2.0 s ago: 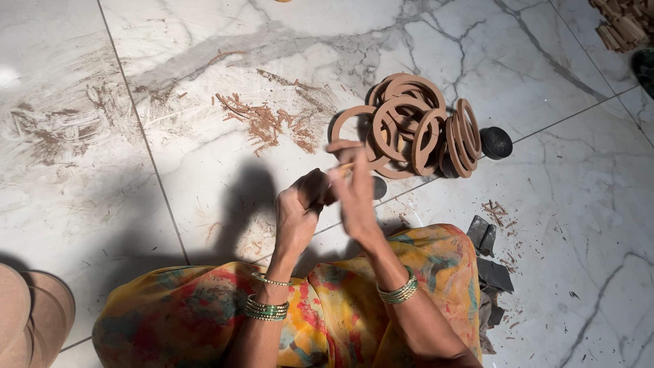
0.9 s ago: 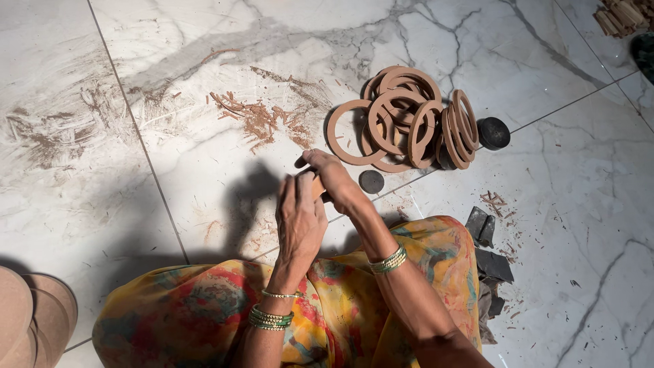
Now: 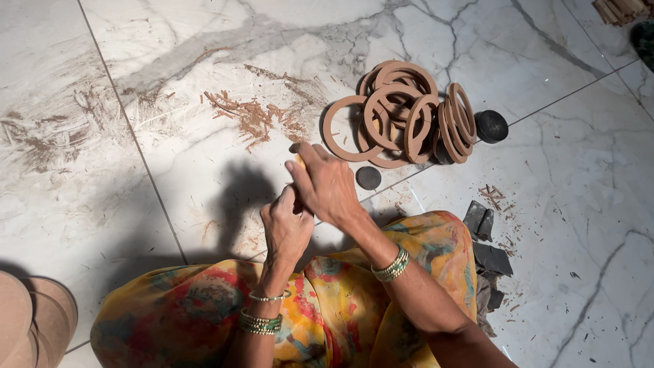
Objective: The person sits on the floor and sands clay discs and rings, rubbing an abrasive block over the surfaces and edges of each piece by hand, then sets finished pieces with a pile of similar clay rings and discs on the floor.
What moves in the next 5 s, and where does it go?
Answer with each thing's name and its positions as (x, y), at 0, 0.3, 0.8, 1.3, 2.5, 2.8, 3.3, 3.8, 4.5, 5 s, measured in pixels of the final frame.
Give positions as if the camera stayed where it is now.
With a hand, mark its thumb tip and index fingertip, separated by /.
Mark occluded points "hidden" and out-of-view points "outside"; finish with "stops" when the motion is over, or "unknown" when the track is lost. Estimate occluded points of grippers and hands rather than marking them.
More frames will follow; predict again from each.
small clay disc with center hole: (300, 199) (312, 179) (305, 191) (297, 199) (299, 192) (300, 188) hidden hidden (287, 185) hidden
black and yellow abrasive pad: (301, 164) (329, 175) (314, 172) (296, 169) (304, 163) (300, 169) (291, 178) (312, 177) (337, 175) hidden
left hand: (308, 198)/(301, 196) (321, 195)/(307, 199) (314, 195)/(305, 178) (310, 200)/(302, 195) (308, 194)/(298, 182) (306, 196)/(298, 187) (312, 196)/(301, 197) (313, 197)/(302, 193) (267, 181)/(273, 157) (257, 180)/(286, 159)
right hand: (288, 165)/(297, 160) (313, 141)/(299, 163) (304, 152)/(293, 175) (284, 170)/(296, 159) (290, 159)/(299, 159) (300, 150)/(296, 164) (283, 173)/(294, 166) (287, 165)/(292, 166) (349, 140)/(319, 156) (258, 179)/(261, 143)

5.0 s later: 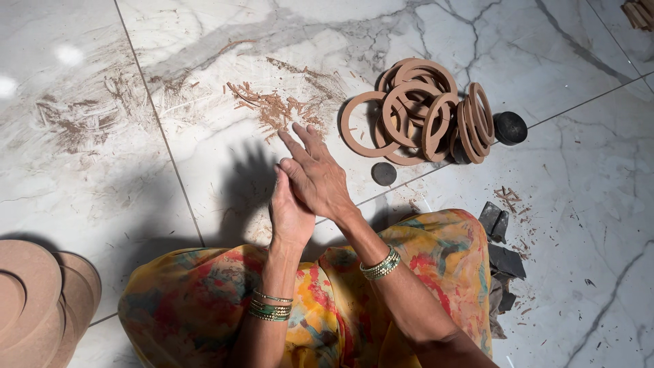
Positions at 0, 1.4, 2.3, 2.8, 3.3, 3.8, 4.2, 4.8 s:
left hand: (274, 170)/(302, 151) (289, 173)/(310, 170) (325, 191)/(320, 188) (326, 187)/(316, 178) (329, 189)/(315, 175) (325, 188)/(309, 176) (322, 189)/(315, 175) (322, 191)/(314, 180)
right hand: (277, 168)/(281, 134) (321, 148)/(297, 161) (297, 171)/(298, 170) (315, 152)/(308, 154) (321, 143)/(306, 160) (319, 140)/(293, 163) (313, 148)/(295, 162) (314, 152)/(307, 154)

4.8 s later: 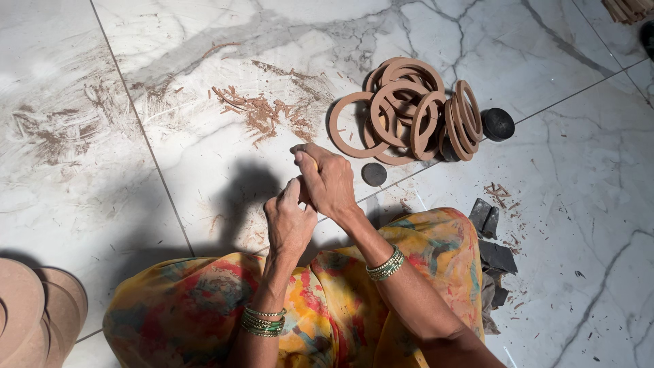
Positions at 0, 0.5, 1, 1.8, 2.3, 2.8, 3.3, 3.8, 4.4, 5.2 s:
black and yellow abrasive pad: hidden hidden hidden (308, 160) (304, 165) (326, 162) (318, 165) (317, 161) (322, 156) (314, 164)
left hand: (313, 194)/(304, 183) (316, 196)/(304, 186) (316, 194)/(304, 186) (310, 200)/(304, 193) (317, 203)/(307, 196) (320, 197)/(304, 184) (315, 197)/(304, 188) (315, 201)/(305, 191) (314, 203)/(304, 190) (315, 199)/(301, 183)
right hand: (303, 155)/(296, 157) (292, 166)/(293, 163) (290, 162)/(298, 160) (289, 152)/(294, 159) (298, 158)/(304, 153) (324, 135)/(308, 145) (312, 142)/(300, 151) (301, 154)/(300, 156) (305, 150)/(299, 154) (309, 139)/(299, 148)

